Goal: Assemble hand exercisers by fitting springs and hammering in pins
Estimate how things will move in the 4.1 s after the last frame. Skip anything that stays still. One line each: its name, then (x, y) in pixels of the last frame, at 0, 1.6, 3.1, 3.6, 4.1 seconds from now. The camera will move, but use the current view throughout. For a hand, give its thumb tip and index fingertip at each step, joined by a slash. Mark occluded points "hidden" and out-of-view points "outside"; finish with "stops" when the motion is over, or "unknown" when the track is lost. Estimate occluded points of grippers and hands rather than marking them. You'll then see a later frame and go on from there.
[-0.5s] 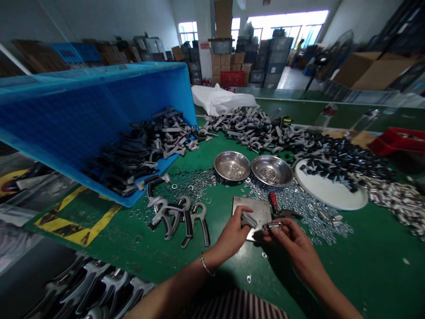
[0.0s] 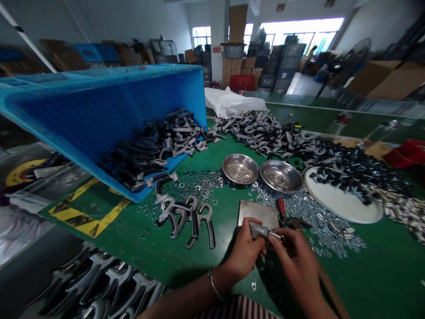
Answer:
steel coil spring: (276, 235) (258, 213) hidden hidden hidden
black-knobbed adjusting screw: hidden hidden (290, 221) (283, 232) (276, 244)
left hand: (265, 241)/(260, 227) (266, 218)/(266, 219) unknown
right hand: (272, 236)/(275, 233) (270, 236)/(267, 227) (288, 225)/(289, 217) unknown

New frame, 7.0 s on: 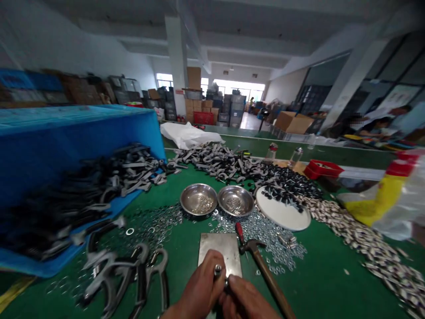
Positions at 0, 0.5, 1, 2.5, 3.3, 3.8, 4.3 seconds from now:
gray and black exerciser handle: (219, 284) (222, 256) (217, 251) (216, 257) (218, 258) (229, 274) (246, 298)
hooked gray and black exerciser handle: hidden hidden hidden hidden hidden (220, 172) (207, 216)
steel coil spring: (218, 269) (229, 251) (228, 248) hidden (223, 251) (232, 261) (246, 275)
wooden-handled claw hammer: (252, 245) (252, 245) (251, 245) (228, 242) (247, 234) stops
left hand: (223, 268)/(226, 272) (228, 259)/(227, 255) (238, 209)/(235, 206) (225, 270)/(220, 227) (212, 180)/(215, 180) (225, 169)/(226, 170) (211, 217)/(213, 213)

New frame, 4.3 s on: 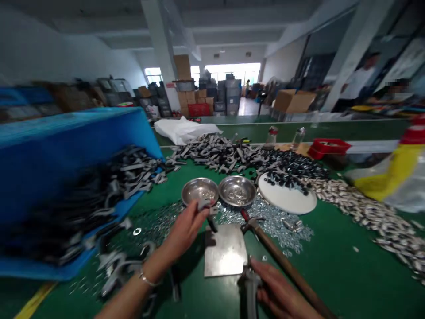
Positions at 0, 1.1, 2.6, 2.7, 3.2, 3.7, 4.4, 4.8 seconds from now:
gray and black exerciser handle: (251, 285) (233, 282) (222, 258) (222, 258) (222, 258) (222, 258) (227, 257) (222, 260)
hooked gray and black exerciser handle: (207, 210) (228, 261) (218, 245) (218, 245) (222, 237) (220, 242) (219, 240) (222, 244)
steel coil spring: (250, 263) (240, 267) (229, 245) (229, 245) (230, 242) (230, 242) (229, 243) (224, 239)
wooden-handled claw hammer: (252, 224) (252, 224) (252, 224) (252, 224) (252, 224) (250, 224) (245, 223) (225, 242)
left hand: (207, 212)/(210, 208) (225, 269)/(229, 260) (232, 194)/(233, 195) (232, 193)/(233, 195) (223, 230)/(223, 232) (220, 243)/(218, 245) (229, 265)/(224, 246) (223, 262)/(215, 232)
right hand: (250, 259)/(242, 274) (235, 276)/(232, 277) (238, 190)/(236, 189) (238, 191)/(236, 192) (235, 233)/(236, 238) (232, 234)/(230, 236) (256, 240)/(256, 240) (242, 253)/(246, 257)

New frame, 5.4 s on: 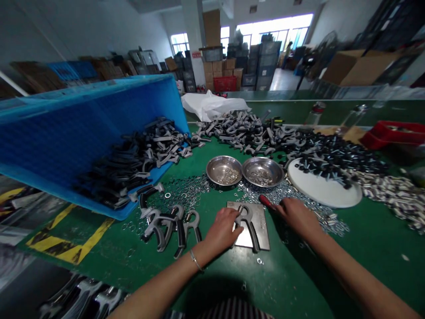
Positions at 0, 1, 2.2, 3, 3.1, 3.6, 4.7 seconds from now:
left hand: (240, 226)/(241, 214) (238, 226)/(237, 213) (225, 175)/(224, 173) (228, 178)/(226, 176) (226, 176)/(225, 178) (222, 188)/(223, 188) (240, 215)/(238, 216)
right hand: (277, 205)/(285, 211) (247, 205)/(250, 208) (229, 179)/(231, 175) (229, 180)/(229, 174) (228, 180)/(228, 174) (249, 200)/(248, 204) (247, 220)/(245, 221)

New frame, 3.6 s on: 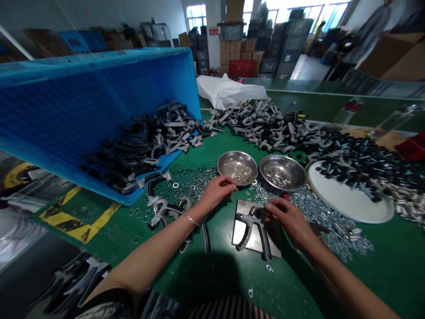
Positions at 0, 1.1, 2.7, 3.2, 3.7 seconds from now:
wooden-handled claw hammer: (316, 228) (316, 228) (307, 223) (277, 209) (290, 217)
left hand: (237, 187)/(237, 186) (253, 218)/(250, 218) (240, 173)/(237, 169) (249, 201)/(250, 203) (253, 205)/(253, 208)
right hand: (266, 204)/(263, 207) (259, 223)/(256, 224) (328, 266)/(320, 260) (294, 236)/(290, 250) (304, 246)/(294, 257)

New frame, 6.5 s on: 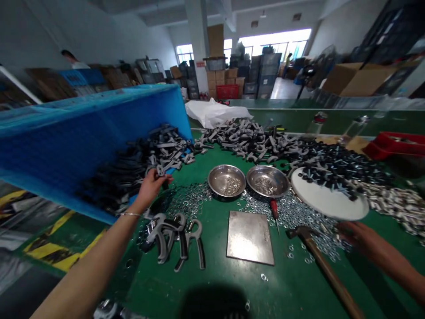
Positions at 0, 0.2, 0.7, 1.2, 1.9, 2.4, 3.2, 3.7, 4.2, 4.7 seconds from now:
gray and black exerciser handle: hidden (210, 197) (233, 210) (238, 247) (245, 241) (247, 243) (210, 247) (226, 232) (245, 243) (254, 230)
steel coil spring: (337, 230) (339, 219) (285, 235) (264, 251) (269, 246) (261, 245) (204, 230) (215, 223) (235, 231) (247, 221)
small metal washer: hidden hidden hidden hidden hidden hidden (208, 192) (233, 227) (250, 246) hidden
right hand: (340, 236)/(338, 230) (334, 223)/(338, 221) (290, 238)/(283, 233) (267, 247)/(270, 253) (268, 249)/(270, 246) (258, 245)/(260, 242) (212, 200)/(209, 200) (236, 226)/(233, 226) (253, 253)/(248, 240) (312, 183)/(313, 183)

